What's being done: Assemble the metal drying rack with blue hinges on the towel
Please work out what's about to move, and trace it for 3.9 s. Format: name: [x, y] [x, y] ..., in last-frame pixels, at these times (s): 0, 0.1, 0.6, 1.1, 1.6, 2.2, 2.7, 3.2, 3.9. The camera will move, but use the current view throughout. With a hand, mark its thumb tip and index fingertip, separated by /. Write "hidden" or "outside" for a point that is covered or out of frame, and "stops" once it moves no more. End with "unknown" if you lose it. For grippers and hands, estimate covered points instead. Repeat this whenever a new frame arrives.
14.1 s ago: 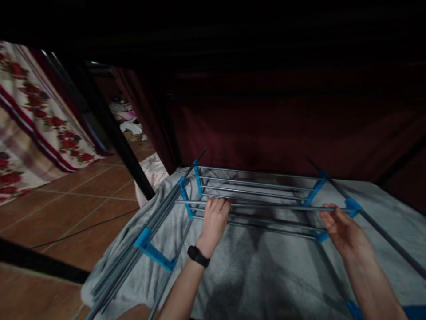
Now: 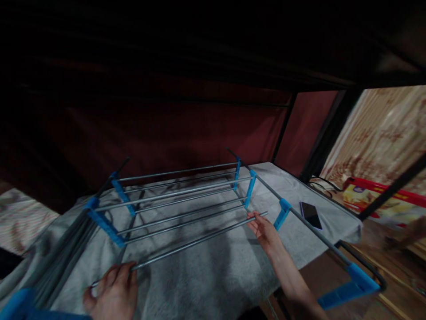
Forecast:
gray metal rod: [190, 244] [198, 241] [213, 237] [210, 241] [206, 243] [151, 245] [103, 164] [188, 239] [186, 252]
left hand: [131, 268]/[136, 263] [137, 271]/[143, 265] [132, 267]/[120, 268] [124, 261]/[123, 258] [141, 254]/[143, 255] [188, 238]/[184, 229] [179, 230]/[176, 216] [175, 248]/[188, 235] [174, 261]/[186, 250]
right hand: [254, 217]/[256, 217] [249, 220]/[251, 219] [247, 224]/[249, 223] [246, 228]/[247, 226] [245, 231]/[245, 229] [224, 237]/[226, 235] [220, 245]/[218, 243] [230, 239]/[229, 234] [239, 227]/[242, 225]

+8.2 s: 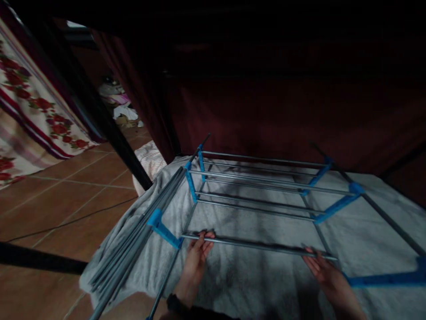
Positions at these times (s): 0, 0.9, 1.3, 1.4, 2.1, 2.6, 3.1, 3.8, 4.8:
gray metal rod: [256, 246] [242, 234] [243, 234] [243, 234] [243, 235] [243, 235] [244, 233] [250, 241] [257, 235]
left hand: [205, 235]/[203, 235] [212, 227]/[210, 228] [209, 226]/[210, 230] [209, 226]/[209, 230] [210, 228]/[208, 233] [211, 232]/[210, 234] [219, 237]/[219, 238] [219, 242]/[227, 236] [209, 232]/[217, 228]
right hand: [315, 253]/[314, 255] [312, 246]/[311, 245] [313, 244]/[313, 248] [314, 245]/[315, 251] [312, 247]/[313, 247] [312, 248]/[313, 248] [314, 246]/[316, 253] [315, 249]/[314, 251] [330, 241]/[327, 240]

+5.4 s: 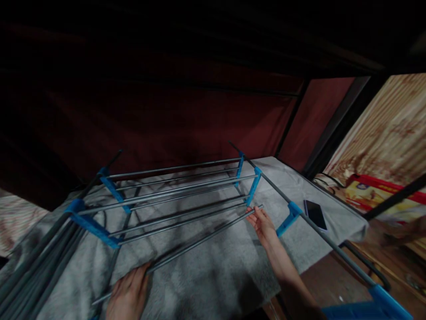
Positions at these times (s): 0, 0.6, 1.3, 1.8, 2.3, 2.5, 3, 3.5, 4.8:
gray metal rod: [192, 246] [191, 248] [209, 243] [204, 249] [206, 249] [207, 248] [207, 248] [206, 249] [189, 249]
left hand: [147, 278]/[150, 268] [144, 279]/[149, 270] [130, 283]/[139, 272] [149, 280]/[161, 263] [153, 276]/[166, 263] [155, 276]/[165, 264] [155, 280]/[164, 263] [156, 281]/[167, 257] [159, 266]/[163, 260]
right hand: [255, 207]/[256, 212] [254, 210]/[257, 212] [260, 220]/[260, 220] unknown

